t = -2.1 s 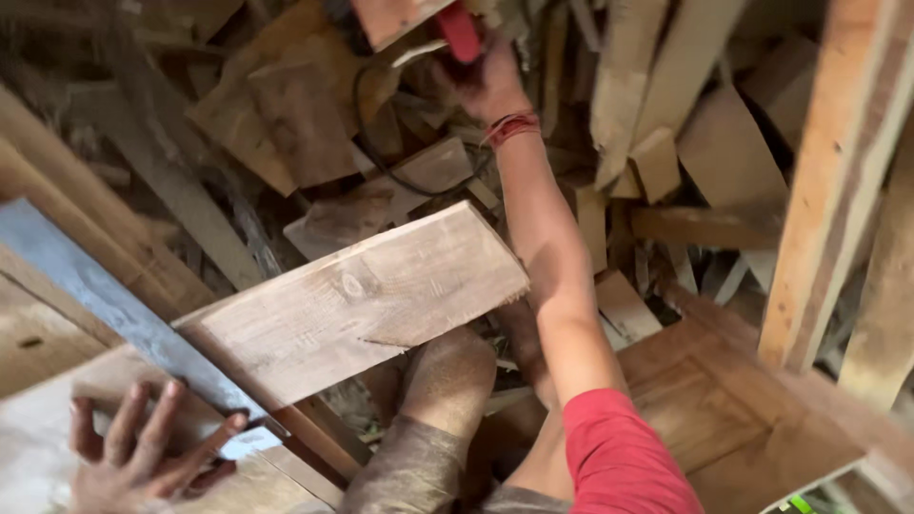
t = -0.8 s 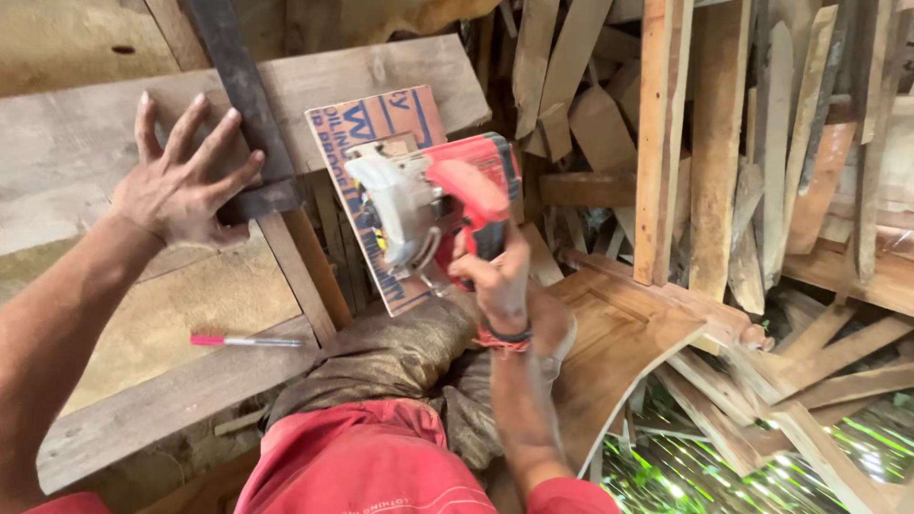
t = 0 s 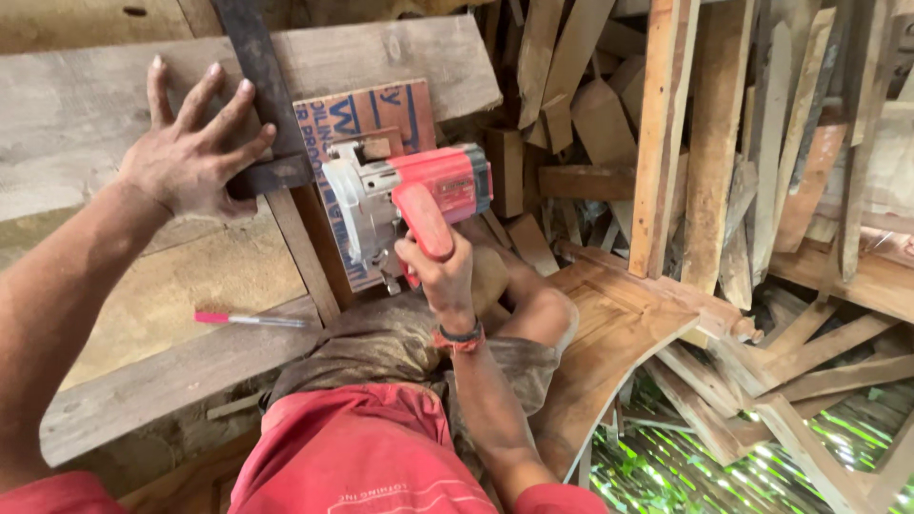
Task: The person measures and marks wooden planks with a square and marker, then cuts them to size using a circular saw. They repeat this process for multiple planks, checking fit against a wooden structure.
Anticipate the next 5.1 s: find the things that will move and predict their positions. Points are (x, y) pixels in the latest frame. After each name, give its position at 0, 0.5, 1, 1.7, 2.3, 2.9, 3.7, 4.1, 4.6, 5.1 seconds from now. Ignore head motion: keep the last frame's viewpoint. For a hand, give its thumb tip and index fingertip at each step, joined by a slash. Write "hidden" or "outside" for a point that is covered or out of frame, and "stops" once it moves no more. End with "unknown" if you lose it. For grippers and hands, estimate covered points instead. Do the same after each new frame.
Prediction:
red circular saw: (393, 188) (392, 175) (425, 178) (390, 174) (384, 160) (383, 135) (364, 61) (351, 15) (432, 80) (391, 168)
dark metal try square: (266, 93) (270, 95) (273, 104) (271, 108) (270, 110) (281, 111) (296, 111) (263, 90) (253, 88) (253, 83)
smooth pale wooden plank: (243, 114) (242, 113) (229, 109) (230, 111) (244, 117) (226, 115) (130, 142) (140, 133) (145, 130) (122, 133)
left hand: (276, 218)/(291, 137) (256, 214)/(267, 138) (274, 216)/(290, 130) (264, 225)/(284, 135) (264, 228)/(285, 138) (260, 218)/(282, 143) (271, 221)/(293, 141) (268, 237)/(288, 150) (268, 229)/(284, 145) (257, 225)/(274, 143)
right hand: (401, 244)/(407, 243) (400, 226)/(407, 223) (450, 220)/(451, 207) (402, 227)/(409, 226) (393, 208)/(402, 210) (397, 181)/(405, 182) (388, 73)/(390, 61) outside (463, 109)/(462, 93) (401, 227)/(407, 223)

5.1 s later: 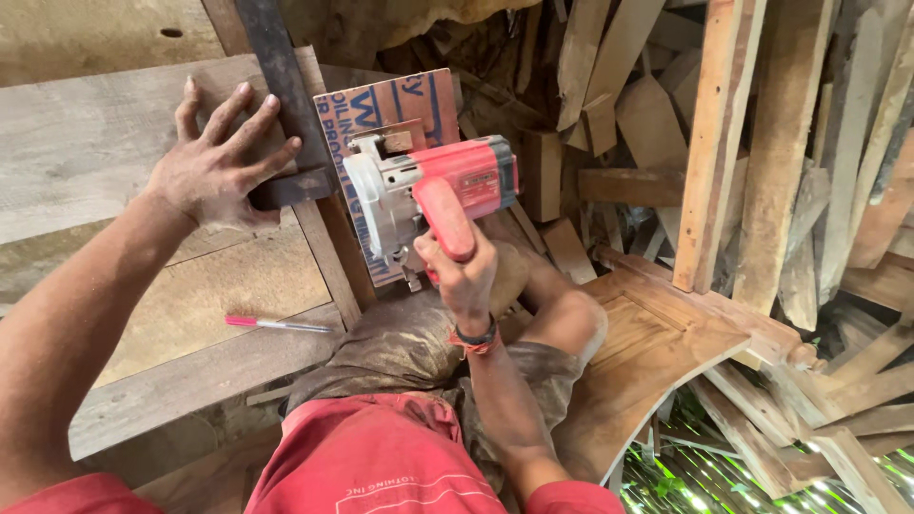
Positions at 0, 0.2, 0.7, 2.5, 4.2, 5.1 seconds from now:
red circular saw: (414, 178) (412, 177) (412, 173) (383, 44) outside outside
dark metal try square: (286, 93) (285, 92) (287, 102) (256, 90) (220, 100) (231, 97)
smooth pale wooden plank: (164, 143) (165, 143) (170, 148) (141, 173) (138, 183) (144, 181)
left hand: (288, 230)/(305, 151) (277, 229)/(293, 150) (285, 240)/(298, 154) (251, 240)/(264, 173) (260, 257)/(259, 202) (268, 254)/(267, 196)
right hand: (422, 239)/(429, 235) (416, 242)/(424, 236) (409, 234)/(419, 224) (427, 22)/(423, 53) outside outside

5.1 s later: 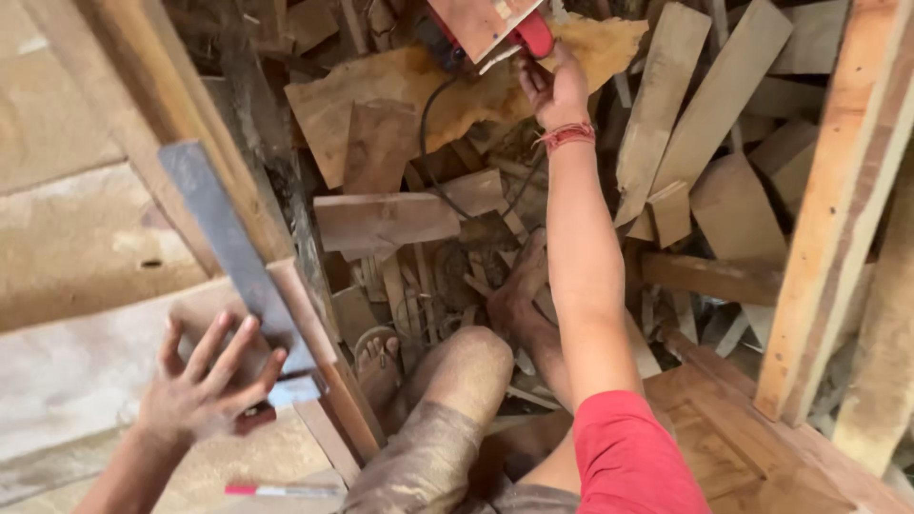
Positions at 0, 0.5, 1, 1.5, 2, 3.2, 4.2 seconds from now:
red circular saw: (488, 26) outside stops
dark metal try square: (240, 268) (269, 234) (49, 197) outside stops
smooth pale wooden plank: (157, 357) (143, 330) (108, 316) outside (87, 439) outside (297, 493)
left hand: (282, 407)/(281, 354) (292, 376)/(311, 308) (92, 245)/(111, 194) (30, 347)/outside (20, 505)/(73, 428) outside outside/(279, 490)
right hand: (563, 34)/(552, 31) (367, 268)/(360, 258) (332, 300)/(330, 280) (329, 300)/(311, 262) (384, 405)/(400, 380) outside (329, 420)/(314, 397)

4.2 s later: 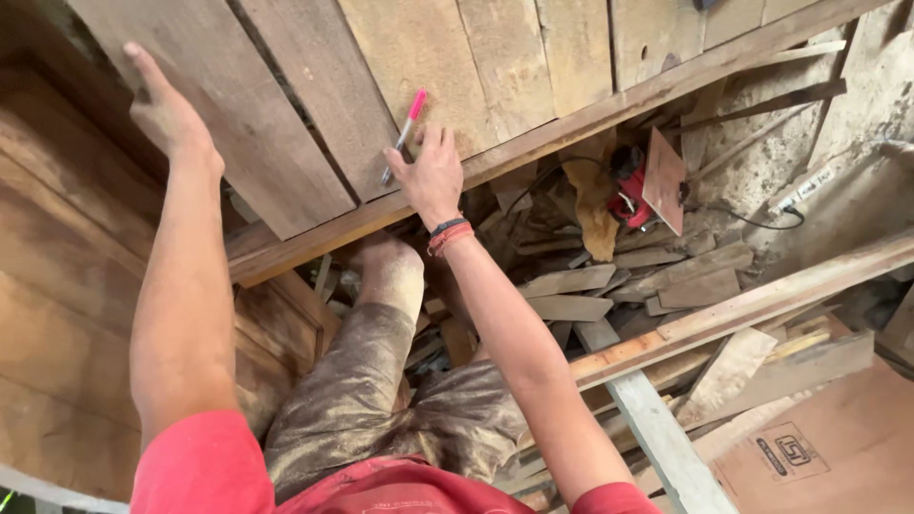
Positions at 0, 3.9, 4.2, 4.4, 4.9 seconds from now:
marker pen with pink cap: (404, 136) outside (846, 57) (755, 242) (703, 261)
wide plank with rough knotted end: hidden outside outside outside (751, 22)
right hand: (387, 153)/(421, 139) outside (791, 52)/(796, 41) (742, 209)/(720, 228) (702, 226)/(687, 231)

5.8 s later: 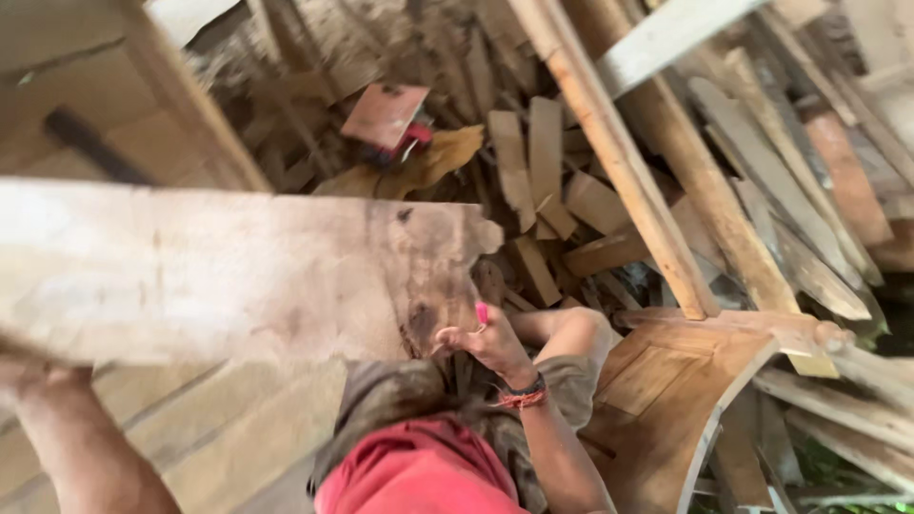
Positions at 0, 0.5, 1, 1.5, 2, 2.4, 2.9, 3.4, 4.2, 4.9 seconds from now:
marker pen with pink cap: (484, 323) (570, 235) (500, 155) (515, 198) (496, 174) (470, 148) (511, 166) (488, 192) (457, 228) (423, 205)
wide plank with rough knotted end: (243, 274) (262, 363) (255, 313) (276, 335) (298, 302) (240, 242) (93, 321) (271, 281) (244, 355) (151, 351)
left hand: (32, 293)/(47, 291) (219, 429)/(219, 430) (203, 404)/(202, 430) (181, 274)/(134, 255) (239, 317)/(211, 303) (178, 259)/(125, 256) (178, 234)/(130, 219) (136, 412)/(130, 375) (156, 471)/(164, 430) (91, 460)/(81, 425)
right hand: (452, 329)/(448, 308) (546, 229)/(543, 231) (474, 148)/(476, 157) (493, 193)/(490, 193) (479, 184)/(490, 197) (447, 151)/(444, 153) (485, 146)/(484, 159) (487, 148)/(480, 174) (439, 240)/(457, 232) (401, 205)/(410, 215)

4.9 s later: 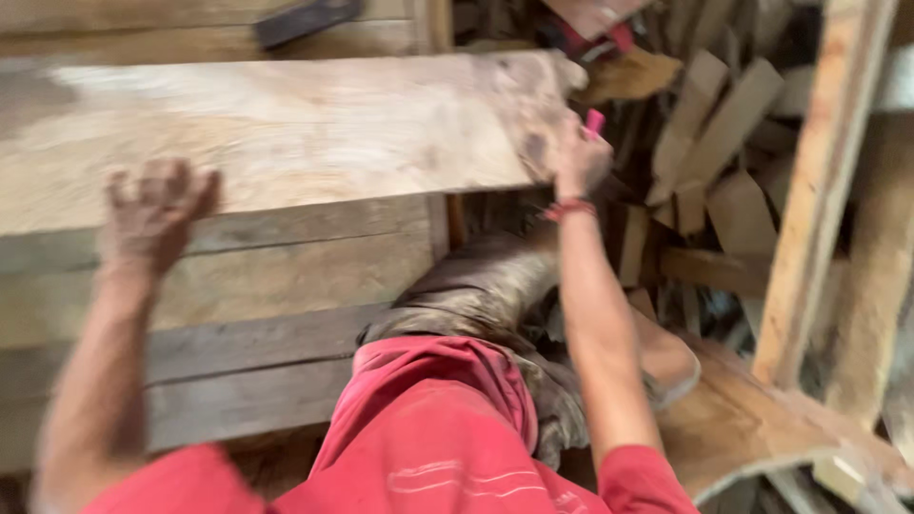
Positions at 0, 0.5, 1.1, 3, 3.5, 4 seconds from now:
dark metal try square: (311, 20) (311, 20) (311, 20) hidden (537, 110) (540, 100)
marker pen with pink cap: (591, 131) (553, 148) (632, 141) (609, 135) (613, 129) (369, 293)
wide plank with rough knotted end: (286, 136) (326, 150) (281, 138) (377, 133) (392, 128) (378, 124)
left hand: (204, 203)/(208, 170) (330, 123)/(310, 55) (372, 180)/(399, 167) unknown
right hand: (572, 120)/(569, 133) (545, 131)/(542, 152) (622, 115)/(613, 146) (605, 124)/(604, 144) (605, 113)/(615, 123) (369, 291)/(369, 289)

